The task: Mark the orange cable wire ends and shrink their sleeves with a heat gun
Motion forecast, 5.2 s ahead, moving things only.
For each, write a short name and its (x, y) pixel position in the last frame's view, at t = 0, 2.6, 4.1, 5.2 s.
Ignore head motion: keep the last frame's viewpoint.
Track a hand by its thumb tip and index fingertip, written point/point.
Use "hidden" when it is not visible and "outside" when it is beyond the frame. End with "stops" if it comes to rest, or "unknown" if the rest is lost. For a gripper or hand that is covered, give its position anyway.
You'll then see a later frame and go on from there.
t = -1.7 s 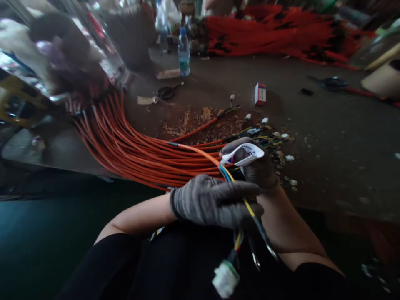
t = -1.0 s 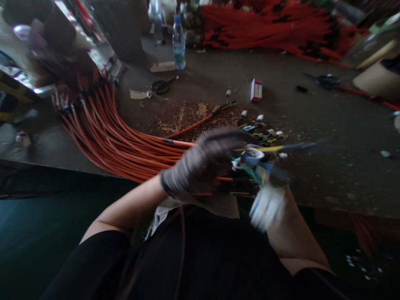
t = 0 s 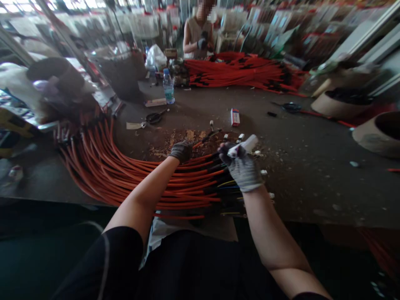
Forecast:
white squeeze tube: (244, 147) hidden (202, 137) (221, 183)
orange cable with white connector: (197, 144) (172, 128) (152, 160) (175, 179)
left hand: (191, 150)/(190, 148) (200, 126)/(197, 129) (136, 108)/(152, 121) (234, 242)/(236, 231)

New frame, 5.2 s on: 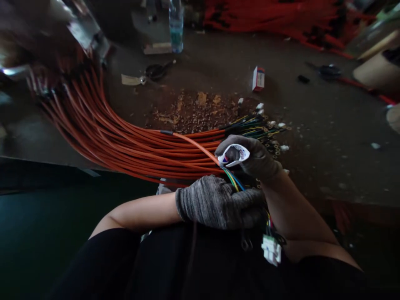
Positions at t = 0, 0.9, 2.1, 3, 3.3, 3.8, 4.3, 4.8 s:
white squeeze tube: (234, 155) (319, 101) hidden (323, 146) stops
orange cable with white connector: (200, 148) (201, 127) (207, 118) hidden hidden hidden hidden hidden
bundle of orange cables: (138, 150) (138, 150) (138, 150) (155, 165) (159, 161) (160, 159) (160, 158) (155, 152)
left hand: (258, 217)/(259, 206) (174, 132)/(173, 134) (200, 125)/(196, 121) (200, 175)/(200, 172) (203, 163)/(202, 158) (203, 170)/(207, 164) (211, 158)/(213, 149) (212, 144)/(207, 137)
right hand: (224, 158)/(220, 155) (310, 86)/(290, 88) unknown

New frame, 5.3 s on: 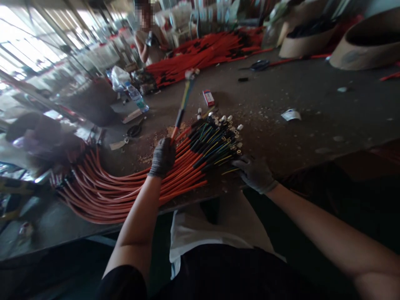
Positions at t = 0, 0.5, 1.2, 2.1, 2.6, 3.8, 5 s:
bundle of orange cables: (125, 193) (125, 193) (125, 193) (125, 193) (125, 193) (142, 188) (146, 188)
orange cable with white connector: (174, 133) (144, 127) (176, 148) (176, 148) (176, 148) (176, 148) hidden
left hand: (172, 144)/(173, 145) (152, 141)/(153, 138) (192, 190)/(193, 185) (199, 184)/(200, 179) (208, 186)/(210, 176) (201, 177)/(201, 167) (207, 179)/(204, 168)
right hand: (238, 170)/(231, 165) (240, 169)/(232, 164) (232, 171)/(232, 164) (222, 173)/(218, 168) (220, 175)/(219, 174) (224, 155)/(223, 148) (220, 168)/(215, 161)

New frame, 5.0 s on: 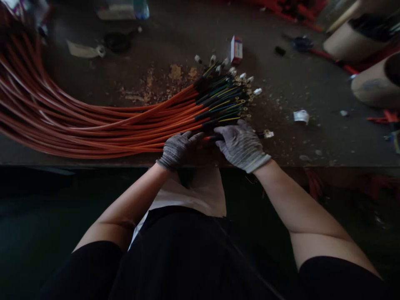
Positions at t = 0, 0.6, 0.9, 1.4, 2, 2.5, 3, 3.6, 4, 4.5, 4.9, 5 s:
bundle of orange cables: (125, 131) (124, 130) (122, 130) (124, 130) (121, 131) (120, 131) (123, 131) (122, 133) (120, 133) stops
left hand: (201, 146)/(200, 134) (201, 146)/(203, 135) (201, 143)/(201, 137) (194, 140)/(194, 131) (195, 139)/(195, 134) (201, 148)/(201, 133) (193, 135)/(190, 137) (196, 139)/(196, 132) (197, 138)/(202, 129) (196, 138)/(200, 132) (194, 132)/(191, 130) (192, 125)/(191, 124)
right hand: (221, 140)/(217, 131) (214, 140)/(210, 137) (229, 140)/(224, 137) (231, 142)/(225, 137) (214, 134)/(211, 127) (210, 136)/(206, 135) (230, 126)/(224, 120) (221, 133)/(219, 123) (210, 133)/(208, 132) (208, 132)/(206, 132) (230, 137)/(225, 133) (230, 139)/(224, 134)

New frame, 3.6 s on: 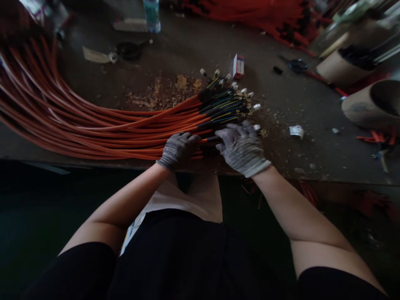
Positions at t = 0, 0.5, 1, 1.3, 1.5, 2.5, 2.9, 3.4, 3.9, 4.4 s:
orange cable with white connector: hidden hidden hidden (196, 124) (201, 122) (206, 167) (203, 167) (206, 164) (201, 161) (196, 157)
left hand: (198, 145)/(198, 139) (198, 144)/(203, 136) (198, 145)/(201, 139) (196, 138)/(193, 137) (195, 132)/(194, 131) (199, 166)/(201, 162) (204, 170)/(209, 161) (206, 168)/(208, 159) (203, 167)/(208, 159) (200, 161)/(204, 153)
right hand: (222, 141)/(220, 132) (212, 141)/(210, 140) (209, 140)/(208, 139) (230, 146)/(225, 142) stops

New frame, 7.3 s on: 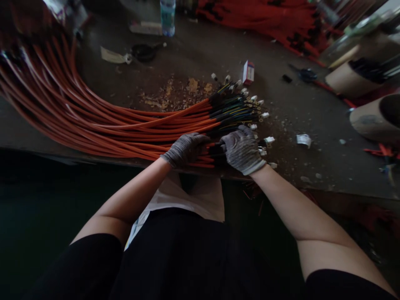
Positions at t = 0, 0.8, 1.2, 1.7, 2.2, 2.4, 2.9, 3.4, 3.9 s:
bundle of orange cables: (134, 133) (127, 132) (138, 133) (144, 132) (145, 131) (146, 131) (143, 131) (143, 126) (138, 127)
left hand: (206, 146)/(210, 140) (204, 144)/(201, 144) (186, 128)/(183, 101) (191, 133)/(198, 99) (199, 121)/(209, 95) (200, 110)/(207, 88) (202, 128)/(198, 123) (211, 114)/(208, 106) (195, 132)/(191, 131)
right hand: (221, 144)/(221, 141) (236, 143)/(232, 141) stops

